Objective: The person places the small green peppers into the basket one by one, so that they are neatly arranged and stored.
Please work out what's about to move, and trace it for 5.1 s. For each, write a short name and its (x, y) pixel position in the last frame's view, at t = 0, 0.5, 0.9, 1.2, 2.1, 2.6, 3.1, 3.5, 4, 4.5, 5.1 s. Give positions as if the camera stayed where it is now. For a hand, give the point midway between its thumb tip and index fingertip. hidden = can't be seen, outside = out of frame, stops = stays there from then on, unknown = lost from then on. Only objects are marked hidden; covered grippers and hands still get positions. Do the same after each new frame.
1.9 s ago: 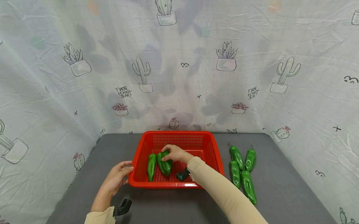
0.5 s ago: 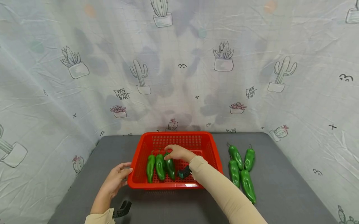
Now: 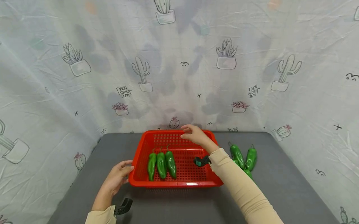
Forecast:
green pepper: (251, 159) (251, 159) (251, 159) (251, 159) (251, 160) (251, 161) (252, 161) (253, 155) (248, 143) (236, 135) (216, 133)
right hand: (179, 133) (209, 124) (236, 127) (249, 133) (249, 153) (247, 155) (249, 155) (250, 148) (244, 136) (232, 130) (211, 128)

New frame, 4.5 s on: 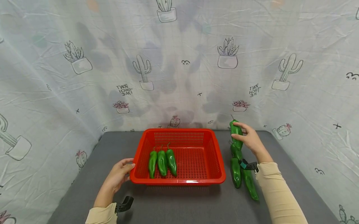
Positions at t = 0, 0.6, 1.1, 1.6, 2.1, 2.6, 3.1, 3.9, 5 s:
green pepper: (237, 134) (217, 132) (198, 137) (186, 143) (181, 152) (182, 157) (182, 161) stops
right hand: (232, 129) (212, 127) (193, 132) (179, 139) (172, 149) (173, 155) (174, 158) (173, 158) (182, 139)

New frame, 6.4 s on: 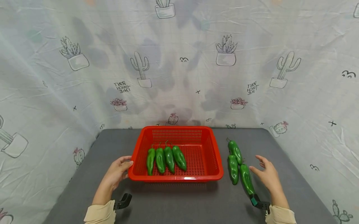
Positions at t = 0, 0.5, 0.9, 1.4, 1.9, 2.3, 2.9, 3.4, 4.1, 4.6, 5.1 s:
green pepper: (247, 180) (247, 180) (246, 181) (246, 180) (248, 180) (249, 175) (236, 153) (218, 140) (193, 138) (188, 147) (187, 153)
right hand: (252, 163) (245, 176) (243, 177) (241, 177) (244, 176) (246, 171) (231, 150) (214, 138) (188, 137) (182, 147) (182, 152)

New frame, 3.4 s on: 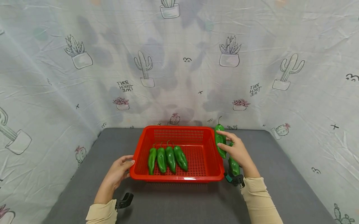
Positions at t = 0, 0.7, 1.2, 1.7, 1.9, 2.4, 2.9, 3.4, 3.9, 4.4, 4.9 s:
green pepper: (220, 141) (196, 138) (190, 147) (189, 153) (189, 155) stops
right hand: (216, 138) (190, 137) (184, 147) (183, 152) (184, 153) (181, 155) (180, 152) (184, 141) (205, 127) (233, 136) (234, 148)

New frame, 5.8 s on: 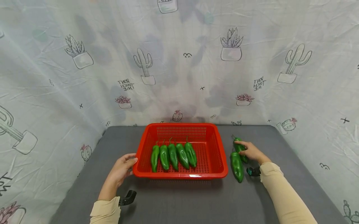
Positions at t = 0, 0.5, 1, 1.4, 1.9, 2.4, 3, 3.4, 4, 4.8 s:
green pepper: (241, 150) (242, 150) (244, 147) (240, 140) (228, 132) (210, 132) (197, 142) (196, 147) (198, 153) (197, 156)
right hand: (236, 148) (238, 148) (241, 144) (236, 136) (225, 129) (207, 130) (192, 140) (191, 145) (192, 150) (190, 152)

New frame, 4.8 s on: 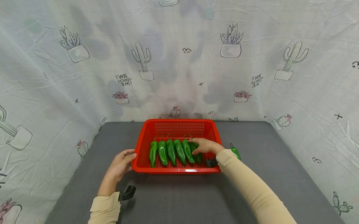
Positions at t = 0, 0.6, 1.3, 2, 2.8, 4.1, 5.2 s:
green pepper: (236, 154) (236, 154) (236, 154) (236, 154) (238, 163) (237, 149) (206, 136)
right hand: (189, 148) (191, 142) (199, 127) (224, 128) (234, 153) (233, 141) (198, 133)

